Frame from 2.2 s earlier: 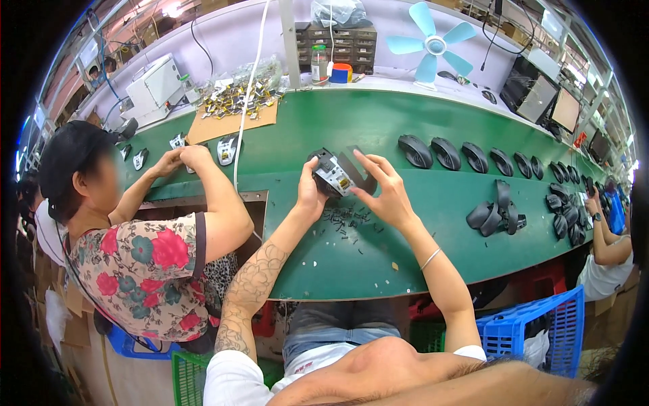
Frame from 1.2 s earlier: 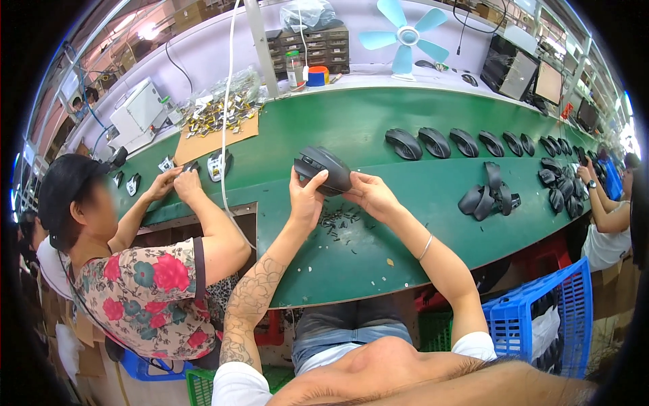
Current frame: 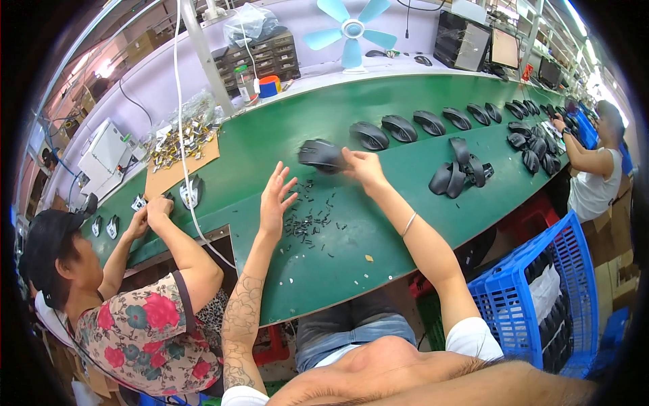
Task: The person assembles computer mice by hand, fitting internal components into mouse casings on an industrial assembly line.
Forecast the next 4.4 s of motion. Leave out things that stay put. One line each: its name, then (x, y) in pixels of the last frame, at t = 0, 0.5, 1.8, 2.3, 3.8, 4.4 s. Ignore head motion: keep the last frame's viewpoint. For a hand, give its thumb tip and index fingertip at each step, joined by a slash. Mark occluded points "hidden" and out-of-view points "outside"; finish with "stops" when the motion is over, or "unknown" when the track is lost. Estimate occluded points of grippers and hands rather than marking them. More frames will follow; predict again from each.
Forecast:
black computer mouse body: (322, 156) (330, 153) (343, 142) stops
black computer mouse body: (191, 191) (191, 191) (191, 191) (191, 191) (191, 191) (215, 169)
black mouse top cover: (459, 149) (459, 149) (459, 157) (351, 138) (297, 178) (303, 175)
left hand: (273, 177)/(282, 165) (297, 187)/(299, 169) unknown
right hand: (342, 147)/(340, 155) (345, 155)/(350, 147) (440, 152)/(455, 146) (341, 150)/(343, 127) (303, 195)/(298, 177) (304, 193)/(298, 169)

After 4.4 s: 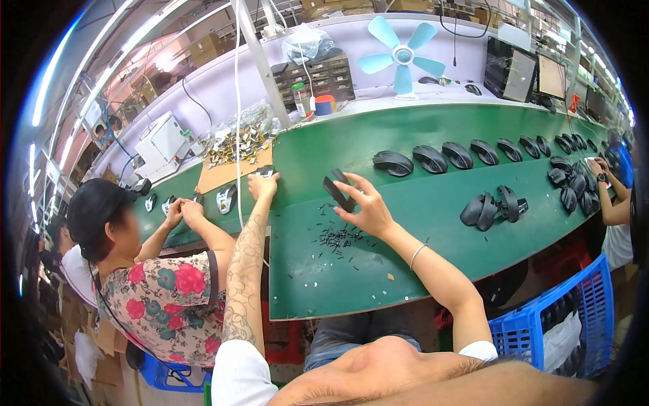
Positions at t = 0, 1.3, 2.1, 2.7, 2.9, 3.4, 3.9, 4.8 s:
black computer mouse body: (265, 174) (322, 194) (319, 193) (325, 194) (326, 194) (328, 197) (376, 175) (378, 165)
black mouse top cover: (340, 190) (332, 192) (325, 190) (330, 192) (331, 193) (332, 196) hidden hidden
left hand: (278, 176)/(250, 178) (338, 194)/(328, 189) (326, 192)/(318, 187) (328, 194)/(318, 180) (319, 188)/(322, 182) (303, 185)/(312, 186) (301, 184)/(328, 183) (312, 188)/(334, 190)
right hand: (341, 207)/(338, 184) (341, 214)/(343, 186) (334, 209)/(339, 183) (349, 196)/(341, 200) (350, 194)/(344, 198) (352, 193)/(347, 197) (390, 174)/(394, 176) (476, 182)/(481, 181)

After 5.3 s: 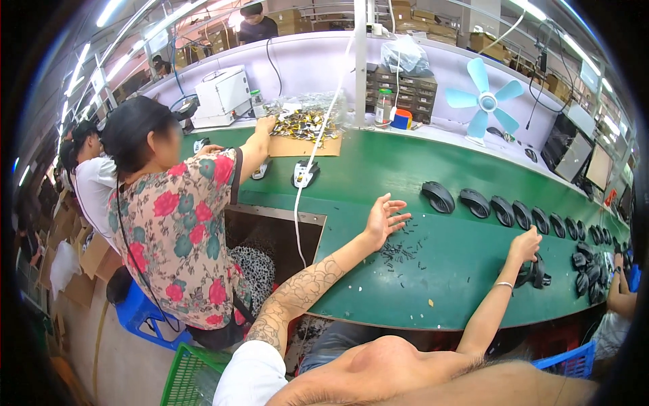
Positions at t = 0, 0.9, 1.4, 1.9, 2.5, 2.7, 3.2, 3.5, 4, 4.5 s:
black computer mouse body: (304, 174) (304, 174) (304, 174) (321, 163) (394, 174) (387, 182) (407, 188) (407, 181) (414, 175) (406, 184)
black mouse top cover: (530, 254) (424, 196) (425, 199) (427, 198) (442, 189) (430, 187) (412, 194) (410, 190) (411, 183) (403, 192)
left hand: (388, 194)/(403, 204) (410, 199)/(414, 202) (407, 199)/(411, 202) (335, 168)/(308, 159) (387, 171)/(382, 171) (381, 177)/(379, 180) (382, 187)/(402, 192) (400, 192)/(399, 190) (405, 190)/(399, 179) (374, 179)/(384, 183)
right hand: (528, 236)/(531, 228) (414, 211)/(424, 183) (410, 212)/(422, 191) (408, 211)/(416, 199) (417, 208)/(428, 189) (413, 211)/(427, 181) (402, 216)/(416, 193) (401, 215)/(411, 189) (421, 200)/(410, 200) (412, 202)/(405, 202)

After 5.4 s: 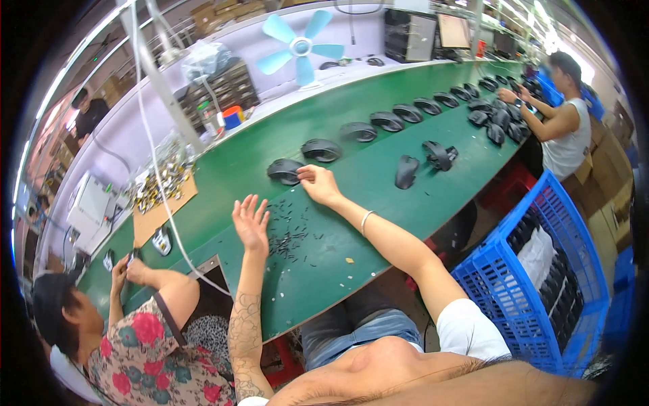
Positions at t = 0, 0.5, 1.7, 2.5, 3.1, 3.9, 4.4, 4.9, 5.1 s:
black computer mouse body: (162, 241) (162, 241) (162, 241) (173, 233) (227, 201) (264, 218) (256, 209) (256, 207) (249, 205)
black mouse top cover: (407, 172) (408, 171) (276, 202) (283, 193) (280, 201) (268, 203) (261, 197) (261, 197) (255, 195)
left hand: (237, 202)/(253, 194) (238, 204)/(255, 198) (263, 201)/(276, 202) (188, 215)/(165, 230) (233, 180)/(223, 190) (253, 202)/(262, 197) (269, 190)/(255, 192) (270, 190)/(250, 192) (261, 188)/(241, 189)
right hand: (304, 179)/(299, 172) (388, 152)/(392, 148) (281, 211)/(272, 186) (292, 203)/(285, 193) (290, 207)/(281, 179) (282, 209)/(276, 186) (276, 205)/(267, 182) (276, 202)/(265, 180) (280, 186)/(274, 194)

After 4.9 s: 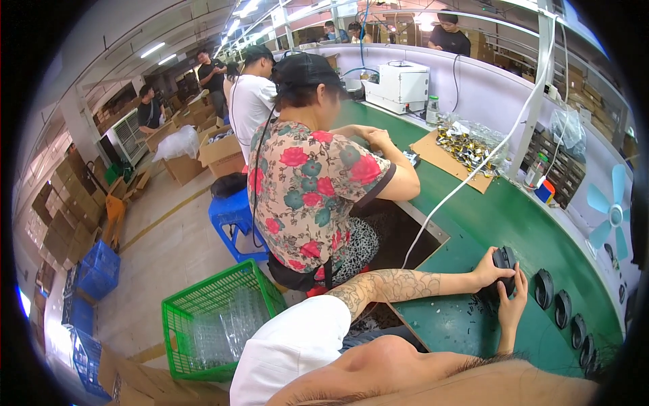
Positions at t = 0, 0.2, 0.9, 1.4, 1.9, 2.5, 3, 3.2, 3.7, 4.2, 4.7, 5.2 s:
black computer mouse body: (504, 270) (504, 262) (503, 261) (504, 259) (501, 276) (547, 290) stops
black computer mouse body: (411, 158) (411, 158) (411, 158) (411, 158) (411, 158) (411, 158) (411, 158) (411, 158) (411, 158) (411, 158) (411, 158) (434, 173)
black mouse top cover: outside outside outside outside outside outside outside hidden (563, 306) (518, 282) (521, 286) (538, 297)
left hand: (512, 272)/(502, 251) (512, 263)/(504, 241) (511, 264)/(506, 247) (499, 236)/(504, 246) (501, 248)/(505, 263) (500, 249)/(506, 255) (494, 247)/(498, 253) (504, 259)/(508, 265) (503, 269)/(510, 261) (505, 270)/(505, 281) (480, 201)/(462, 183) (433, 175)/(417, 160)
right hand: (502, 283)/(520, 263) (516, 280)/(507, 277) (518, 280)/(510, 276) (519, 276)/(513, 275) (498, 288)/(503, 268) (526, 286)/(533, 275) (557, 325)/(575, 319) (558, 404)/outside (529, 306)/(553, 284) (498, 296)/(517, 281) (503, 300)/(512, 285) (502, 300)/(514, 285)

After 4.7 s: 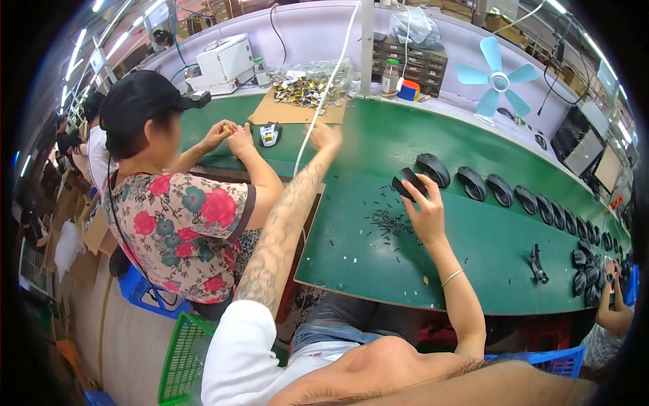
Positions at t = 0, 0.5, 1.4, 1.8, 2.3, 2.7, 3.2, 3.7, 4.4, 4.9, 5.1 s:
black computer mouse body: (270, 134) (279, 129) (398, 166) (414, 179) (400, 183) (397, 184) (393, 178) (395, 179) (402, 172) (393, 154) (394, 152)
black mouse top cover: (410, 185) (430, 184) (429, 172) (426, 181) (401, 185) (395, 187) (389, 180) (392, 180) hidden hidden hidden
left hand: (337, 127)/(311, 121) (280, 130)/(259, 125) (379, 154)/(388, 160) (401, 175)/(401, 169) (410, 181)/(396, 162) (407, 176)/(392, 163) (403, 170)/(386, 156) (402, 166)/(396, 160) (375, 149)/(393, 157) (389, 159)/(373, 136) (391, 160)/(374, 135)
right hand: (407, 198)/(406, 182) (406, 198)/(409, 181) (399, 192)/(419, 170) (402, 197)/(422, 174) (405, 199)/(418, 170) (406, 196)/(419, 176) (420, 186)/(411, 181) (426, 185)/(414, 185) (419, 183)/(408, 181) (491, 195)/(502, 185) (526, 253)/(533, 251)

